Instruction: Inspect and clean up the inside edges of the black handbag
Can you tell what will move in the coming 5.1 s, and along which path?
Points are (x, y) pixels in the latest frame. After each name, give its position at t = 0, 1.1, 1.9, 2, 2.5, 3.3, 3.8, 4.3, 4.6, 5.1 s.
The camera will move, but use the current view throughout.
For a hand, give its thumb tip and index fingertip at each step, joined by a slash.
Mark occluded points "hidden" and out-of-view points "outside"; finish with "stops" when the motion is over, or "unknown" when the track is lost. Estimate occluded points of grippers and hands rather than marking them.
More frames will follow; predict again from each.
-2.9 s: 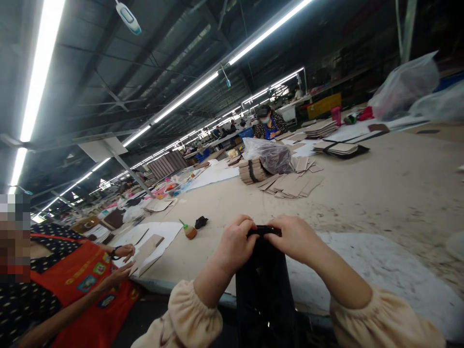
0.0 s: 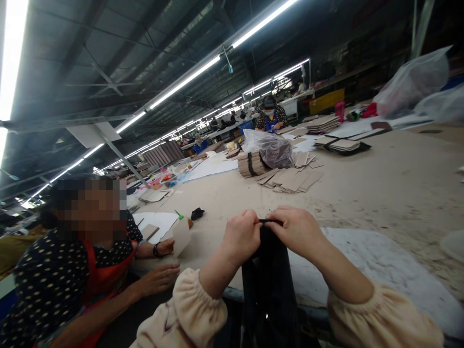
black handbag: (269, 285) (264, 286) (266, 287) (266, 287) (264, 286) (259, 285) (256, 284) (251, 284) stops
left hand: (256, 225)/(257, 227) (258, 227)/(260, 227) (259, 228)/(261, 229) (259, 228)/(261, 230) (256, 226)/(258, 229) (252, 223)/(249, 227) (251, 226)/(251, 221) (244, 227)/(247, 216) (244, 225)/(250, 224) (252, 226)/(253, 220)

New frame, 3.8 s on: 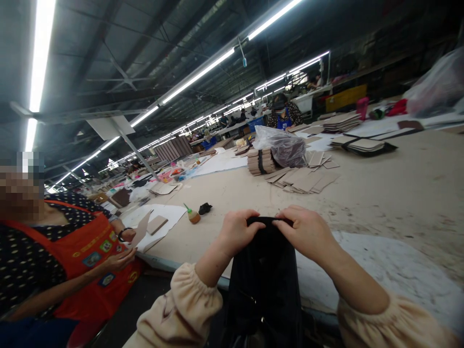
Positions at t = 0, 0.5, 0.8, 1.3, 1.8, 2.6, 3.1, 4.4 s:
black handbag: (265, 282) (260, 281) (259, 281) (262, 279) (263, 279) (265, 272) (264, 263) (260, 283)
left hand: (261, 224)/(262, 218) (254, 224)/(257, 213) (254, 222)/(260, 221) (263, 224)/(264, 218) (263, 220)/(265, 225) (263, 219)/(263, 225) (252, 219)/(254, 224) (253, 220)/(253, 220)
right hand: (278, 220)/(278, 225) (276, 220)/(278, 225) (276, 220)/(277, 224) (275, 219)/(277, 225) (276, 219)/(277, 224) (278, 222)/(274, 219) (280, 219)/(281, 228) (281, 224)/(287, 234)

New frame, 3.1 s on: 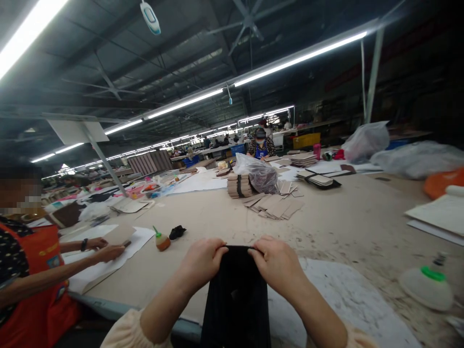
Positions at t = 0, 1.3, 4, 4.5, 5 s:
black handbag: (236, 298) (232, 323) hidden outside (318, 323)

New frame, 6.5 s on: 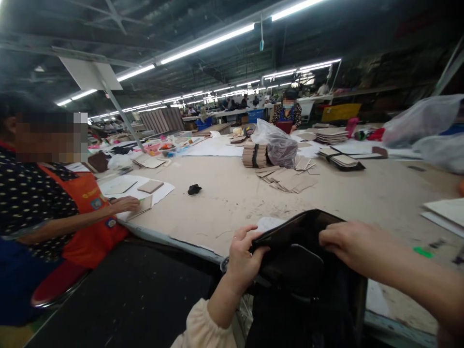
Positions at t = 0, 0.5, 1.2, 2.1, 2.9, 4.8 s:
black handbag: (308, 271) (313, 266) (314, 257) (317, 258) (302, 258) hidden
left hand: (263, 246)/(264, 234) (273, 250)/(270, 232) (269, 248)/(273, 236) (272, 245)/(274, 238) unknown

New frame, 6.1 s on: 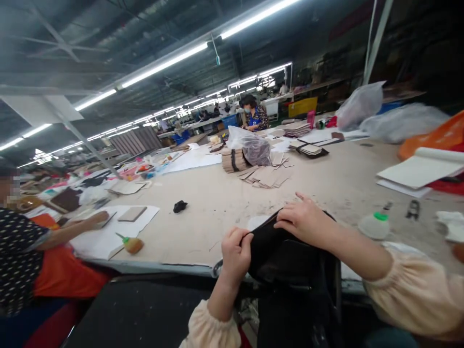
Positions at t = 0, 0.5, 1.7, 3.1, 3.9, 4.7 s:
left hand: (249, 234)/(253, 238) (252, 234)/(254, 237) (250, 238)/(249, 239) (268, 221)/(266, 230) (274, 212)/(271, 220) (277, 213)/(274, 221)
right hand: (278, 223)/(283, 227) (275, 218)/(283, 221) (275, 216)/(276, 215) (284, 209)/(284, 207) (290, 211)/(288, 205) (292, 203)/(295, 205)

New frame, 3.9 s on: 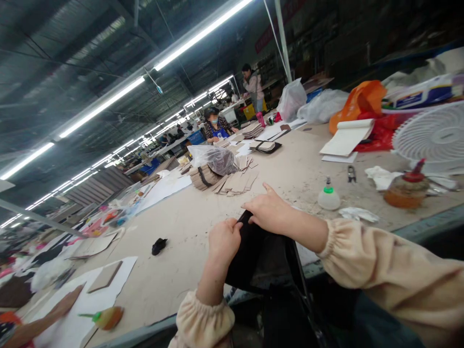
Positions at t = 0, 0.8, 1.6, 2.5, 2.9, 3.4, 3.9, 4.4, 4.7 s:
black handbag: (262, 256) (262, 254) (265, 247) (262, 252) (264, 258) (266, 259) (251, 248) (237, 242) (245, 249)
left hand: (238, 223)/(239, 232) (241, 224)/(241, 232) (245, 212)/(244, 218) (248, 209)/(247, 214) (247, 212)/(248, 220) (231, 240)/(231, 248) (215, 257)/(216, 276) (216, 245)/(220, 257) (235, 266)/(234, 286)
right hand: (250, 218)/(248, 212) (250, 209)/(254, 210) (258, 207)/(253, 194) (324, 303)/(309, 271) outside/(310, 289) (327, 309)/(313, 269) (284, 217)/(270, 210) (249, 228)/(245, 204) (252, 218)/(253, 219)

